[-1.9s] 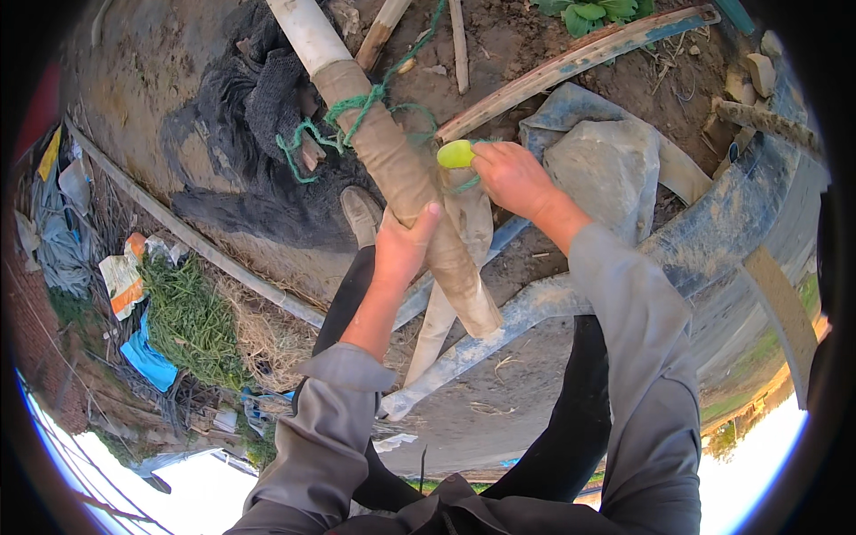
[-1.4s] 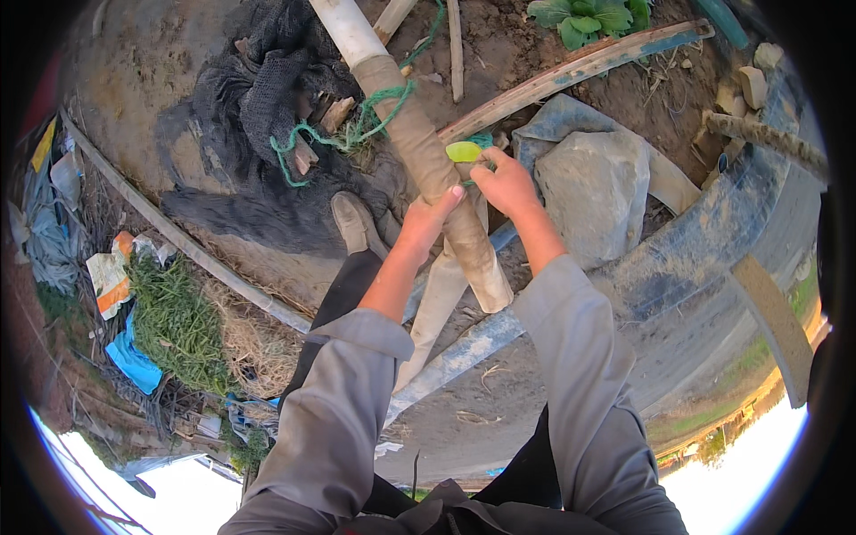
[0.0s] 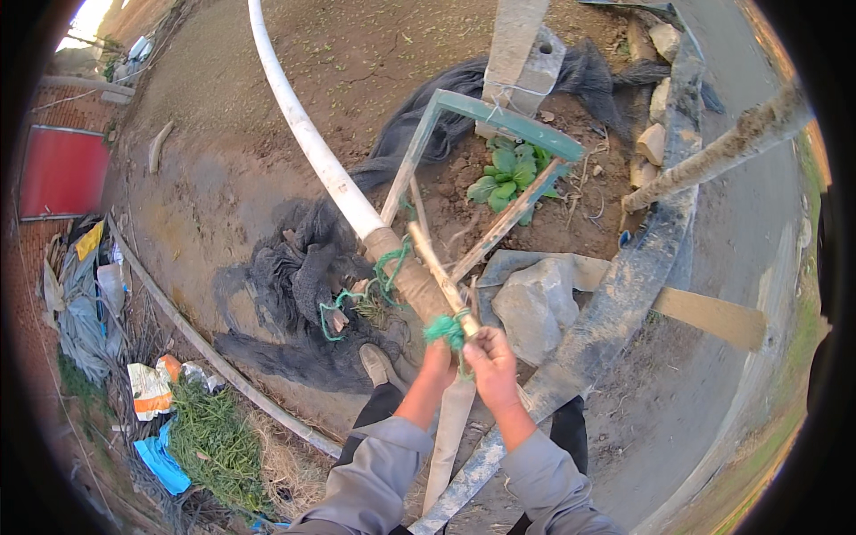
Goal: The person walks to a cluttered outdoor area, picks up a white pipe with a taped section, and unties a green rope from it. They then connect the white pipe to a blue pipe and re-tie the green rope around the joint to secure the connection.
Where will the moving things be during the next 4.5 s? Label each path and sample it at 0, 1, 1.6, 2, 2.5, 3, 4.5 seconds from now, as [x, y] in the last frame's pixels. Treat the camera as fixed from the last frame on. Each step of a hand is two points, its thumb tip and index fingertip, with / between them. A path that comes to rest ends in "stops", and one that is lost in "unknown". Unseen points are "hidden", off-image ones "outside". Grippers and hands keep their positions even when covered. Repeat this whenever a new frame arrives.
white pipe with taped end: [364, 225] hidden hidden hidden [111, 31] [112, 9] hidden
wooden stick with green rope loop: [448, 301] [739, 457] hidden hidden [46, 160] hidden hidden
left hand: [452, 327]/[461, 327] [50, 187]/[134, 146] unknown

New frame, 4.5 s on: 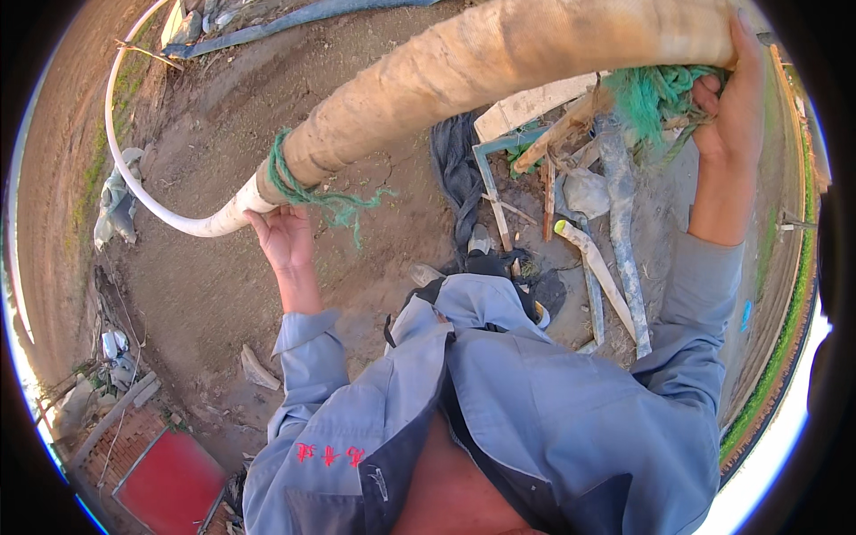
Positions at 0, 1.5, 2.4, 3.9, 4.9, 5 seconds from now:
white pipe with taped end: [274, 181] [489, 5] [425, 136] stops
wooden stick with green rope loop: [629, 107] [682, 260] [634, 381] [744, 231] [711, 212] [706, 231]
left hand: [244, 215]/[267, 186] outside/[513, 14] [520, 57]/[507, 53] [716, 180]/[706, 176] [723, 206]/[717, 207] [711, 232]/[706, 236]
right hand: [735, 22]/[713, 23] [699, 253]/[697, 246] [649, 385]/[648, 384] [751, 228]/[749, 229] [722, 204]/[719, 203] [706, 228]/[699, 230]

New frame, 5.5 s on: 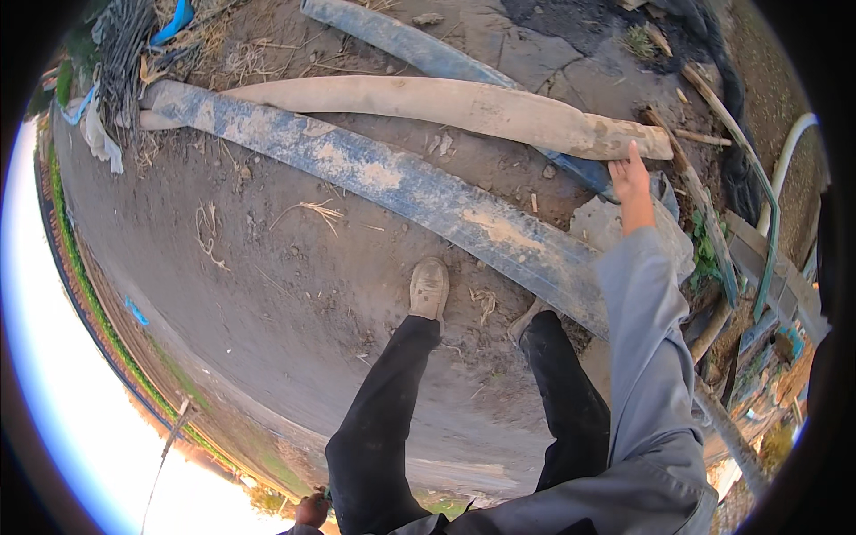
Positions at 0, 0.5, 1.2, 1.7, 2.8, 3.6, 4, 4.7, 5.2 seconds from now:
white pipe with taped end: [778, 174] [778, 174] [778, 174] [778, 174] [778, 174] [696, 332] [740, 351] hidden [678, 530]
wooden stick with green rope loop: [325, 495] [359, 504] [250, 441] outside outside hidden hidden [635, 514] [676, 491]
beige flat hose with yellow lining: [448, 103] [315, 35] outside stops
left hand: [328, 502]/[322, 495] [344, 516]/[342, 509] [253, 464]/[251, 449] outside outside outside outside [617, 523]/[618, 519] [681, 493]/[678, 485]

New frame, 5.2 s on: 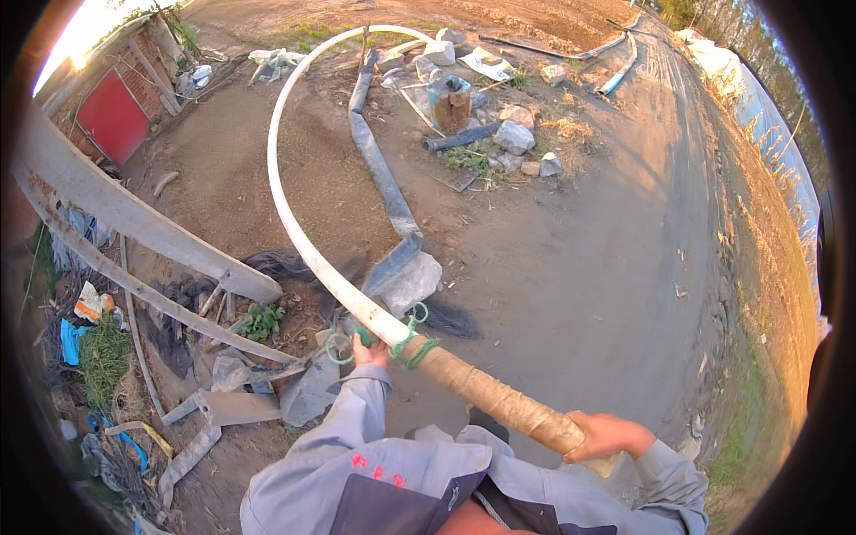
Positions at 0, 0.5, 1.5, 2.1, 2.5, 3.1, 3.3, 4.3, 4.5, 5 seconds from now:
white pipe with taped end: [374, 318] [490, 293] [625, 176] [643, 132] [640, 113] [641, 90] [642, 83] [619, 73] [612, 77] [598, 73]
wooden stick with green rope loop: [350, 340] [463, 299] [626, 179] hidden hidden [644, 102] [637, 96] [613, 75] [606, 75] [594, 86]
left hand: [351, 332]/[372, 328] [471, 279]/[489, 277] [618, 164]/[619, 168] [634, 132]/[632, 139] [635, 109]/[632, 116] [635, 95]/[633, 103] [638, 91]/[635, 96] [618, 76]/[614, 75] [612, 76]/[608, 77] [603, 84]/[599, 87]
right hand: [564, 463]/[566, 429] [701, 331]/[688, 312] [717, 141]/[715, 139] [695, 96]/[693, 96] [674, 74]/[673, 75] [657, 58]/[656, 59] [651, 54]/[649, 55] [619, 40]/[619, 42] [611, 41]/[611, 43] [585, 58]/[583, 58]

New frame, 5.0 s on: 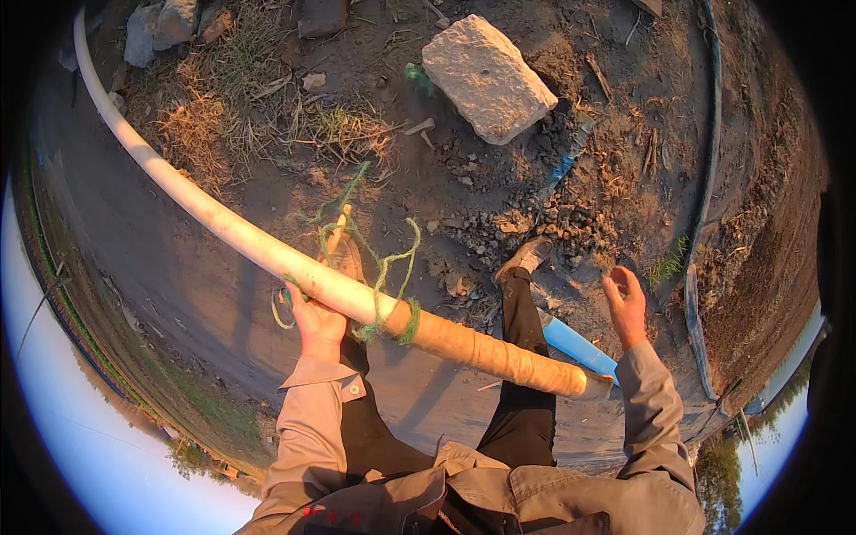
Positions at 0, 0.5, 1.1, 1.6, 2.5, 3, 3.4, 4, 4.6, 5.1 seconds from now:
white pipe with taped end: [328, 286] [330, 314] [327, 303] [316, 301] [318, 286] [311, 282] [302, 274] [299, 273] [313, 263] [341, 226]
wooden stick with green rope loop: [332, 241] [325, 251] [316, 251] [300, 259] [294, 262] [279, 258] [260, 298] [255, 299] [266, 293] [251, 310]
pale rectangular stone: [487, 78] [486, 82] [450, 109] [381, 156] [352, 170] [404, 140] [319, 181] [326, 193] [316, 216] [316, 216]
left hand: [286, 282]/[318, 265] [296, 299]/[319, 280] [286, 290]/[312, 272] [277, 299]/[300, 280] [277, 298]/[297, 279] [269, 296]/[289, 276] [267, 287]/[287, 267] [258, 286]/[283, 266] [271, 271]/[286, 255] [261, 307]/[262, 286]
right hand: [604, 277]/[613, 266] [483, 48]/[516, 40] [394, 167]/[400, 137] [389, 111]/[417, 91] [330, 156]/[344, 128] [376, 90]/[397, 75] [286, 204]/[287, 177] [284, 169]/[291, 144] [381, 323]/[399, 281] [468, 328]/[479, 280]

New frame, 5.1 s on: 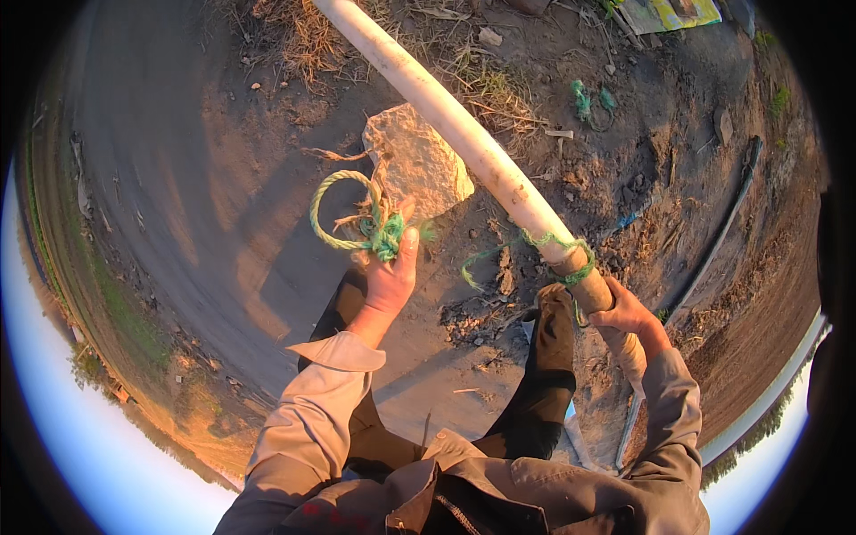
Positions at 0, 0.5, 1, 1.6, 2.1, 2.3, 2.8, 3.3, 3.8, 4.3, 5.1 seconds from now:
white pipe with taped end: [502, 181] [512, 164] [497, 158] stops
wooden stick with green rope loop: [374, 225] [228, 272] [310, 249] [459, 323] [496, 306] [502, 304] [496, 295] [535, 279] [533, 308] [520, 332] [472, 291]
left hand: [408, 227]/[403, 201] [256, 284]/[264, 257] [369, 314]/[370, 283] [482, 379]/[485, 360] [518, 363]/[522, 345] [520, 361]/[518, 341] [523, 348]/[535, 334] [548, 333]/[558, 318] [562, 233]/[548, 225] [569, 104]/[587, 100] [575, 216]/[586, 195]
right hand: [589, 317]/[592, 281] [573, 255]/[575, 231] [558, 270]/[574, 257] [534, 371]/[550, 345] [539, 366]/[540, 354] [532, 364]/[533, 353] [535, 354]/[539, 336] [554, 333]/[573, 318] [542, 331]/[553, 311] [530, 344]/[540, 333] [526, 317]/[521, 330]

